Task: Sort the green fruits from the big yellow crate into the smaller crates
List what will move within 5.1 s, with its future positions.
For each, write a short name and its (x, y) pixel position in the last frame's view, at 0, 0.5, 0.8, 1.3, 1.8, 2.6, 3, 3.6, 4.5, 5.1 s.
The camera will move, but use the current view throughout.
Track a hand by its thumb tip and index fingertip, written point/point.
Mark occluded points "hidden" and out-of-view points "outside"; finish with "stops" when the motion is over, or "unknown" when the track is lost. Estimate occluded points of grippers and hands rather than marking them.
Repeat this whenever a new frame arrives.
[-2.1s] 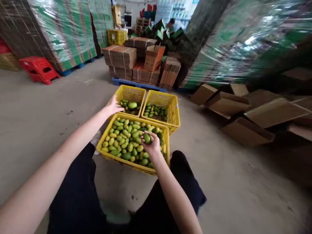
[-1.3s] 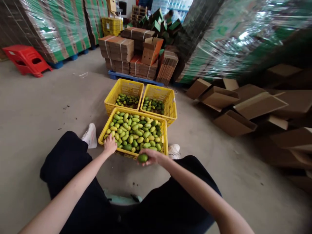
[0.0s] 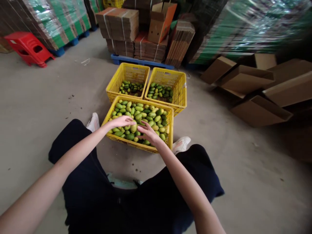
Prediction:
yellow-green mango: (134, 127) (152, 130) (148, 128) (154, 108) (151, 109) (148, 108) (146, 114) (148, 107) (147, 115) (146, 118)
round dark green mango: hidden hidden hidden (138, 103) (142, 105) (138, 108) (138, 113) (139, 106) (128, 108) (128, 112)
left hand: (133, 122)/(131, 123) (132, 140)/(131, 137) (132, 137)/(134, 132) (141, 110)/(140, 100) (144, 110)/(145, 102) (140, 109)/(141, 103) (139, 106)/(141, 112) (140, 111)/(139, 103) (130, 99)/(133, 104) (131, 106)/(132, 107)
right hand: (137, 127)/(139, 123) (149, 124)/(151, 125) (147, 125)/(147, 123) (149, 113)/(154, 104) (147, 113)/(151, 104) (144, 110)/(146, 105) (145, 106)/(144, 111) (145, 110)/(149, 104) (146, 104)/(146, 113) (145, 106)/(142, 112)

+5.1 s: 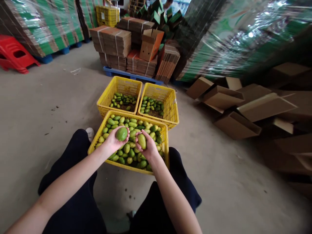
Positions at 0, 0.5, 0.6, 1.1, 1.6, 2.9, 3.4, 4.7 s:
yellow-green mango: (142, 141) (136, 133) (136, 132) (141, 139) (145, 138) hidden (132, 137) (134, 131)
round dark green mango: (121, 134) (119, 134) (120, 134) (121, 134) (120, 131) (143, 136) (139, 140) (145, 132)
left hand: (125, 126)/(126, 128) (120, 126)/(126, 124) (122, 127)/(125, 125) (124, 126)/(125, 125) (122, 124)/(123, 124) (140, 137)/(140, 128) (134, 145)/(137, 134) (135, 136)/(137, 127)
right hand: (141, 128)/(137, 134) (136, 135)/(137, 128) (135, 135)/(136, 128) (141, 129)/(138, 133) (143, 126)/(140, 134) (146, 126)/(137, 128) (141, 129)/(137, 134) (141, 137)/(146, 129)

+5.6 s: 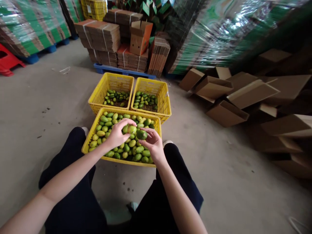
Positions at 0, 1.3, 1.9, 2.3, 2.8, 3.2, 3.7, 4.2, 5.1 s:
yellow-green mango: (130, 129) (126, 126) (130, 125) (116, 123) (120, 128) (120, 120) (123, 124) (132, 126) (134, 127)
round dark green mango: (142, 135) (135, 133) (138, 126) (133, 132) (136, 133) (145, 129) (139, 128) (144, 129) (146, 129)
left hand: (129, 132)/(135, 127) (129, 128)/(128, 122) (129, 130)/(129, 121) (120, 118)/(122, 120) (123, 115)/(128, 122) (119, 109)/(124, 105) (120, 114)/(124, 110) (130, 115)/(131, 111) (131, 117)/(134, 113)
right hand: (138, 141)/(144, 131) (136, 127)/(140, 129) (133, 129)/(138, 122) (134, 126)/(132, 127) (139, 122)/(133, 127) (145, 121)/(142, 118) (141, 123)/(143, 118) (147, 119)/(147, 120) (150, 118)/(150, 120)

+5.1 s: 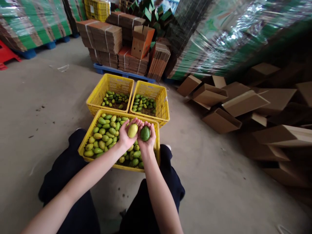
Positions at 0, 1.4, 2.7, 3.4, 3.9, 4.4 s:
round dark green mango: (145, 133) (149, 134) (156, 156) (133, 199) hidden hidden
right hand: (150, 122)/(149, 125) (161, 125)/(154, 124) (161, 145)/(158, 146) (126, 192)/(122, 195) (160, 131)/(164, 131) (141, 164)/(140, 161)

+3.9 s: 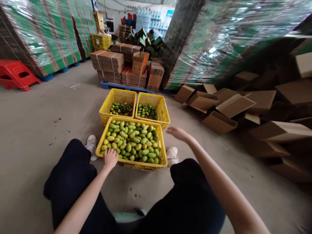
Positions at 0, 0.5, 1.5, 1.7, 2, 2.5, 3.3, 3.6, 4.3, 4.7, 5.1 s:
oval green mango: hidden hidden (150, 148) (170, 144) (165, 147) (155, 146) (153, 144) (150, 144) (150, 140) (145, 127) (146, 126)
plump green mango: hidden hidden hidden hidden hidden hidden (125, 149) (132, 140) (131, 136) (135, 127) (139, 123)
left hand: (116, 154)/(116, 152) (116, 156)/(114, 152) (115, 155)/(115, 155) (116, 155)/(116, 156) (116, 144)/(115, 146) (128, 155)/(126, 152) (126, 152)/(125, 147) (132, 134)/(133, 137) (129, 131)/(134, 131) (139, 132)/(136, 122) (142, 127)/(141, 120)
right hand: (164, 130)/(167, 129) (150, 161)/(149, 159) (151, 143)/(153, 140) (169, 138)/(165, 138) (163, 141)/(162, 140) (153, 140)/(152, 139) (152, 138)/(151, 137) (150, 139)/(147, 137) (148, 138)/(146, 133) (142, 132)/(144, 123) (145, 129)/(146, 122)

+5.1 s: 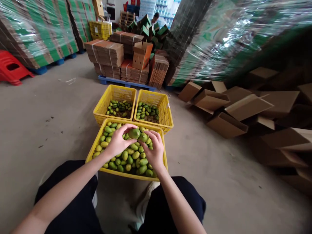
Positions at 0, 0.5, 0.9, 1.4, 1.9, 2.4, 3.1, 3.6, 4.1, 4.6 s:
oval green mango: (143, 137) (142, 142) (141, 142) (138, 142) (136, 141) (132, 132) (133, 134) (130, 137) (125, 129) (126, 131)
plump green mango: (134, 133) (131, 139) (131, 139) (137, 139) (145, 145) (156, 135) (143, 137) (139, 139) (145, 136) (144, 134)
left hand: (138, 140)/(137, 130) (134, 146)/(134, 134) (131, 132)/(135, 141) (140, 144)/(136, 135) (140, 145)/(138, 141) (138, 138)/(132, 131) (137, 140)/(135, 131) (132, 131)/(133, 134) (129, 121)/(129, 126) (129, 122)/(128, 128)
right hand: (142, 140)/(143, 133) (138, 147)/(142, 135) (142, 139)/(142, 139) (139, 137)/(135, 134) (148, 137)/(142, 140) (161, 132)/(156, 132) (138, 143)/(145, 133) (139, 132)/(139, 136) (144, 127)/(144, 131) (144, 123)/(142, 127)

